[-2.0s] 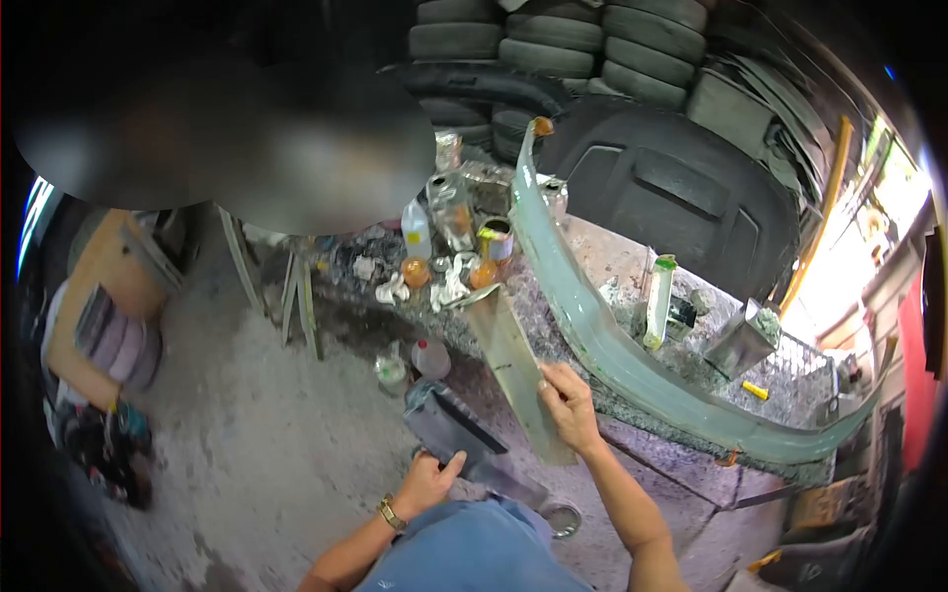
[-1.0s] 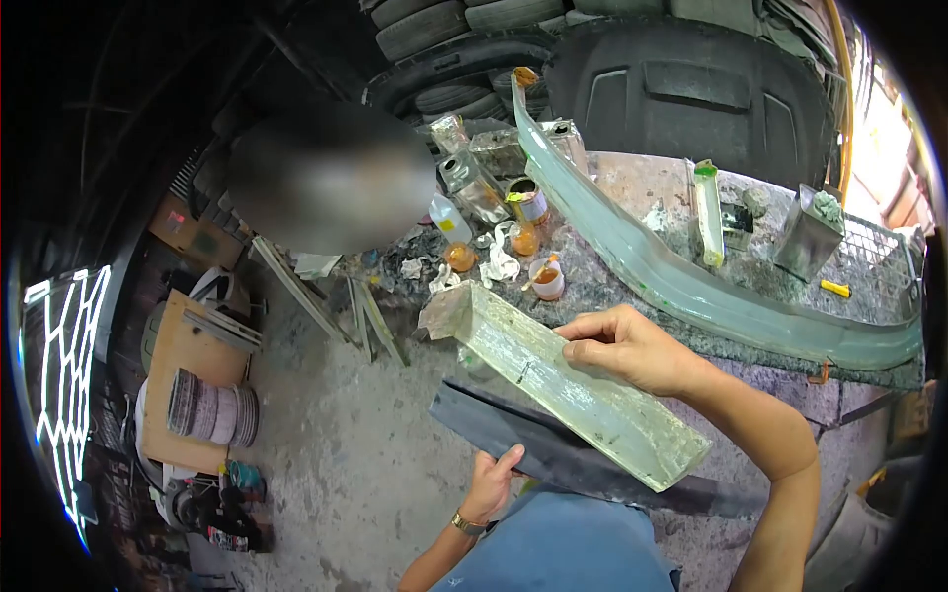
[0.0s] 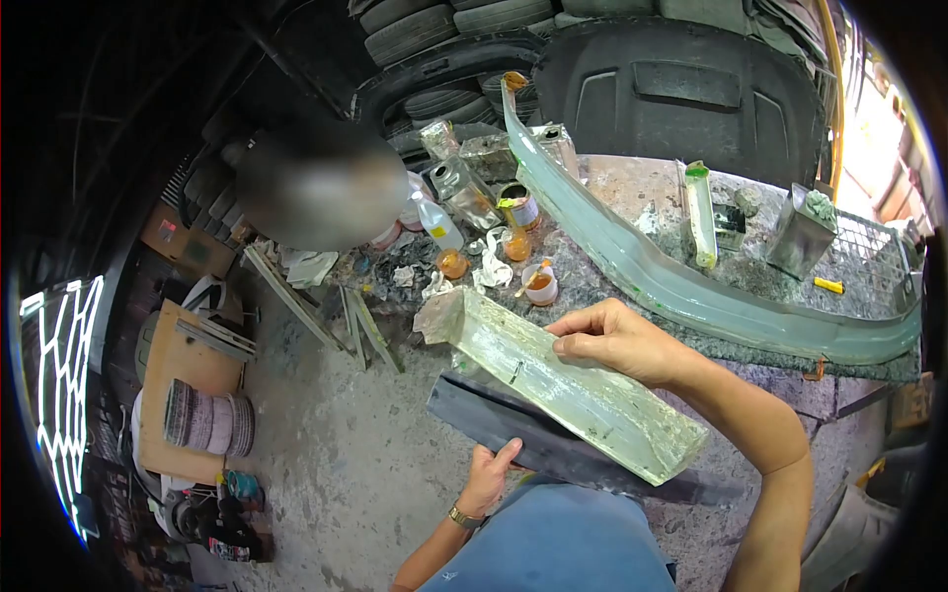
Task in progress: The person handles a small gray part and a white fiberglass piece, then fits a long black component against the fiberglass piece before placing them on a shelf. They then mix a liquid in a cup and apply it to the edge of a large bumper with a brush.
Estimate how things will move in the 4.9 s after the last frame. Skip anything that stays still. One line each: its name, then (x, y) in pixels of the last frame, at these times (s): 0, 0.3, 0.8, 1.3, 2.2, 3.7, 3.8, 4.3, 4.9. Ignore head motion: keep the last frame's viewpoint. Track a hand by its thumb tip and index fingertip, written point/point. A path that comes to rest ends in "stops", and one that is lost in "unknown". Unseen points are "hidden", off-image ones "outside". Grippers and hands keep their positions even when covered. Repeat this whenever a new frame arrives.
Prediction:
white fiberglass mold piece: (567, 388) (559, 397) (570, 400) (587, 394) (611, 370) (681, 149) (710, 158) (729, 220) (659, 228)
long dark gray trim part: (551, 445) (544, 453) (548, 454) (553, 449) (537, 423) (501, 431) (505, 435) (500, 434) (439, 464)
left hand: (515, 441)/(518, 427) (513, 448)/(513, 430) (519, 451)/(522, 441) (527, 450)/(522, 432) (505, 427)/(508, 429) (468, 449)/(471, 449) (471, 454)/(474, 453) (470, 447)/(474, 449) (431, 482)/(438, 483)
right hand: (557, 348)/(540, 346) (552, 351)/(537, 357) (564, 361)/(548, 364) (581, 359)/(563, 362) (610, 339)/(595, 341) (691, 157)/(690, 154) (719, 167)/(717, 163) (741, 221)/(741, 216) (587, 226)/(580, 215)

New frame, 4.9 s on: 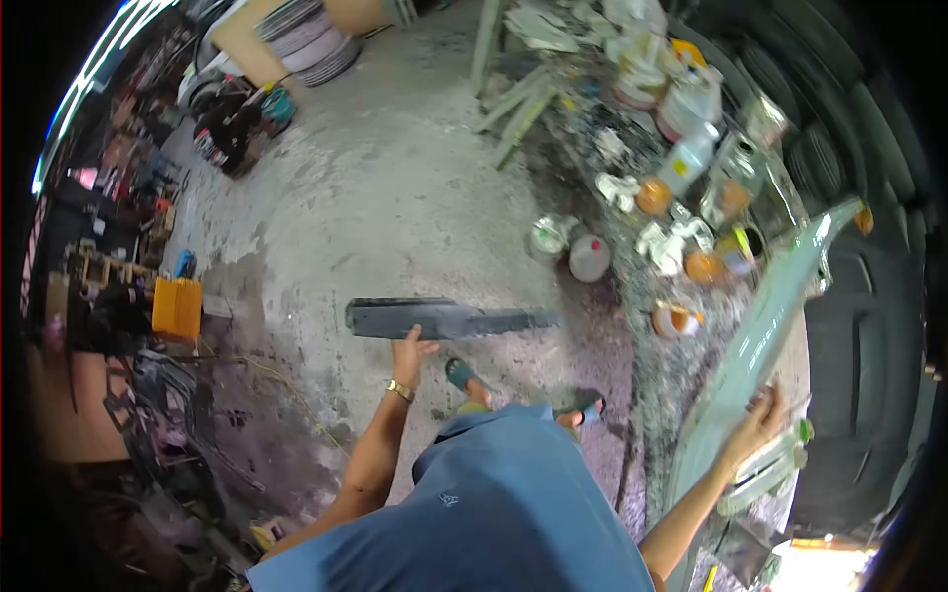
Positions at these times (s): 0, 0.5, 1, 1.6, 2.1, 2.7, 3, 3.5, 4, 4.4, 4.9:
long dark gray trim part: (441, 318) (324, 300) (263, 293) (211, 219) (185, 177) (141, 180) (132, 188) (134, 213) (112, 228) (84, 230) (66, 235)
left hand: (417, 325)/(421, 328) (301, 303)/(316, 319) (247, 283)/(251, 291) (211, 230)/(214, 226) (183, 186)/(185, 182) (158, 209)/(164, 206) (144, 209)/(149, 205) (128, 222)/(129, 221) (105, 237)/(106, 237) (81, 233)/(81, 232) (64, 249)/(66, 251)
right hand: (761, 400)/(770, 385) (462, 283)/(463, 281) (427, 194)/(428, 197) (189, 199)/(180, 198) (170, 171)/(170, 171) (142, 168)/(143, 167) (139, 161)/(141, 158) (137, 178)/(137, 176) (115, 196)/(113, 193) (95, 200)/(92, 198) (76, 212)/(73, 211)

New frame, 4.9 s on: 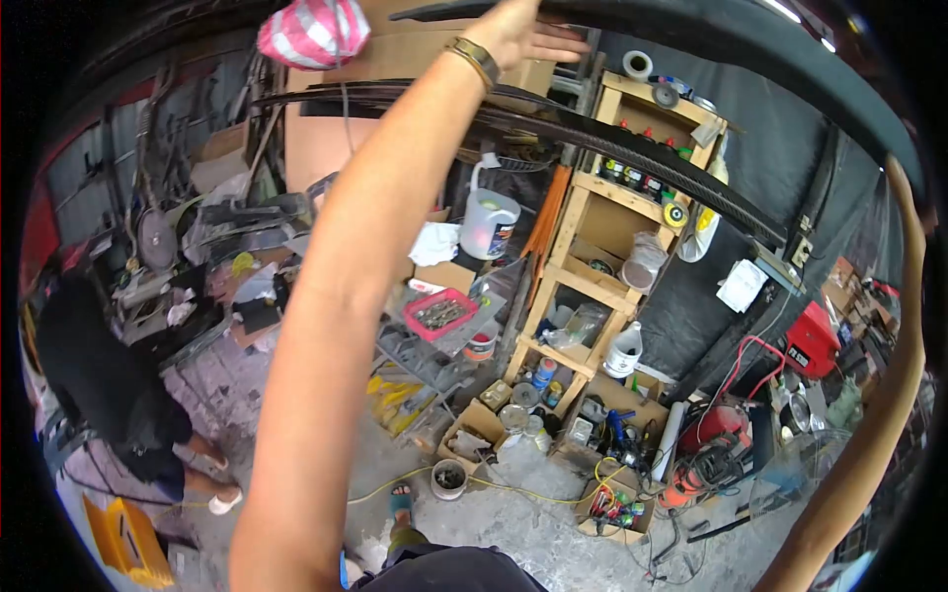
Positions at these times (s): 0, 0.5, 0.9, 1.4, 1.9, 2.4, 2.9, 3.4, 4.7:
long dark gray trim part: (718, 37) (553, 47) (497, 52) (488, 69) (469, 81) (460, 82) (454, 83) (454, 83) hidden
left hand: outside/(575, 20) (480, 25)/(483, 51) (436, 34)/(437, 51) (414, 49)/(409, 61) (422, 39)/(417, 47) (380, 35)/(382, 42) (332, 274)/(339, 277) (488, 349)/(505, 371) (598, 584)/(601, 583)

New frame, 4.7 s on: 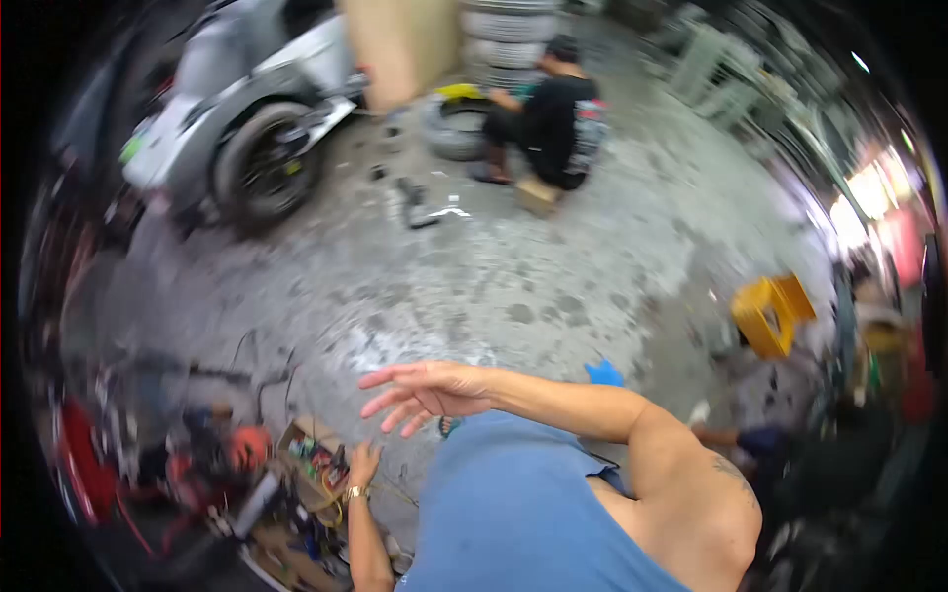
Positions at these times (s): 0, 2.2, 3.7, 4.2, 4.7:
left hand: (378, 447)/(372, 443) (689, 146)/(685, 149) (778, 156)/(776, 156) (810, 157)/(809, 157) (806, 147)/(806, 148)
right hand: (401, 369)/(373, 387) (759, 213)/(758, 213) (816, 189)/(815, 191) (804, 212)/(803, 214) (826, 181)/(826, 182)

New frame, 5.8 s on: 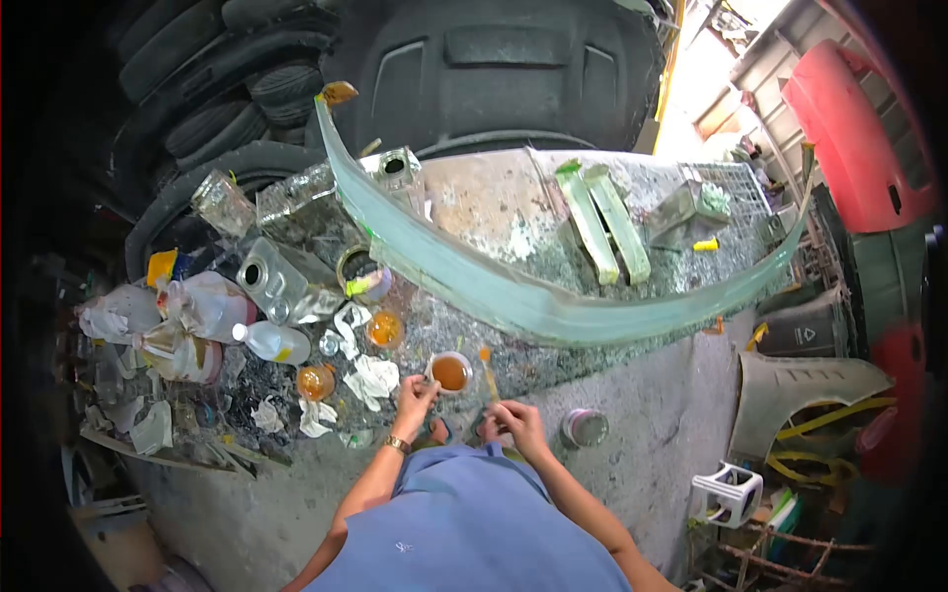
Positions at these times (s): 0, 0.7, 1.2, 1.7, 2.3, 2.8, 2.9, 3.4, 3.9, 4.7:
white plastic resin cup: (449, 373) (447, 372) (410, 357) (402, 334) (637, 384) (751, 400) (760, 393) (803, 350) (812, 323) (807, 271)
small wooden-handled brush: (490, 380) (517, 357) (424, 355) (405, 327) (685, 393) (777, 405) (790, 397) (821, 356) (835, 325) (822, 265)
left hand: (437, 384)/(426, 379) (436, 389)/(412, 375) (400, 383)/(357, 360) (388, 358)/(351, 326) (641, 391)/(625, 360) (757, 394)/(752, 382) (766, 385)/(759, 374) (808, 344)/(801, 336) (817, 323)/(812, 318) (812, 273)/(806, 268)
right hand: (497, 408)/(489, 412) (552, 354)/(547, 350) (442, 360)/(431, 352) (419, 342)/(407, 326) (704, 398)/(701, 391) (784, 415)/(785, 411) (796, 405)/(798, 402) (828, 364)/(827, 361) (842, 330)/(842, 326) (828, 272)/(829, 265)

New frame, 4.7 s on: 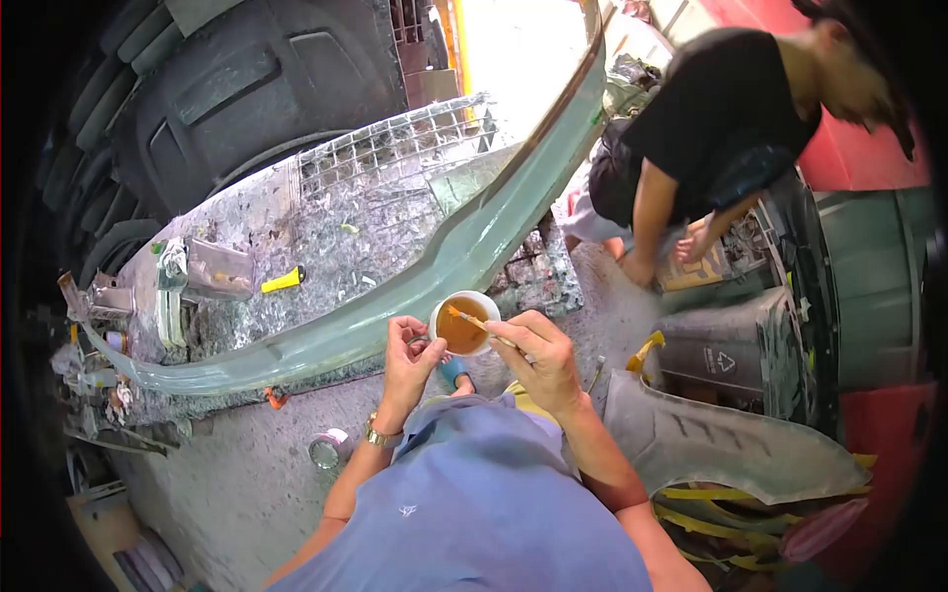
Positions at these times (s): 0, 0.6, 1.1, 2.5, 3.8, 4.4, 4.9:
white plastic resin cup: (464, 324) (476, 256) (439, 267) (561, 197) (545, 208) (538, 206) (581, 184)
small wooden-handled brush: (476, 321) (531, 225) (576, 141) (605, 182) (641, 44) (633, 60) (633, 34)
left hand: (442, 341)/(421, 325) (455, 269)/(436, 261) (419, 278)/(403, 274) (555, 206)/(526, 213) (548, 220)/(523, 232) (540, 220)/(515, 229) (598, 193)/(564, 207)
right hand: (495, 346)/(494, 326) (571, 208)/(558, 215) (598, 161)/(588, 158) (611, 184)/(604, 179) (652, 61)/(649, 51) (638, 65)/(633, 56) (641, 58)/(642, 42)

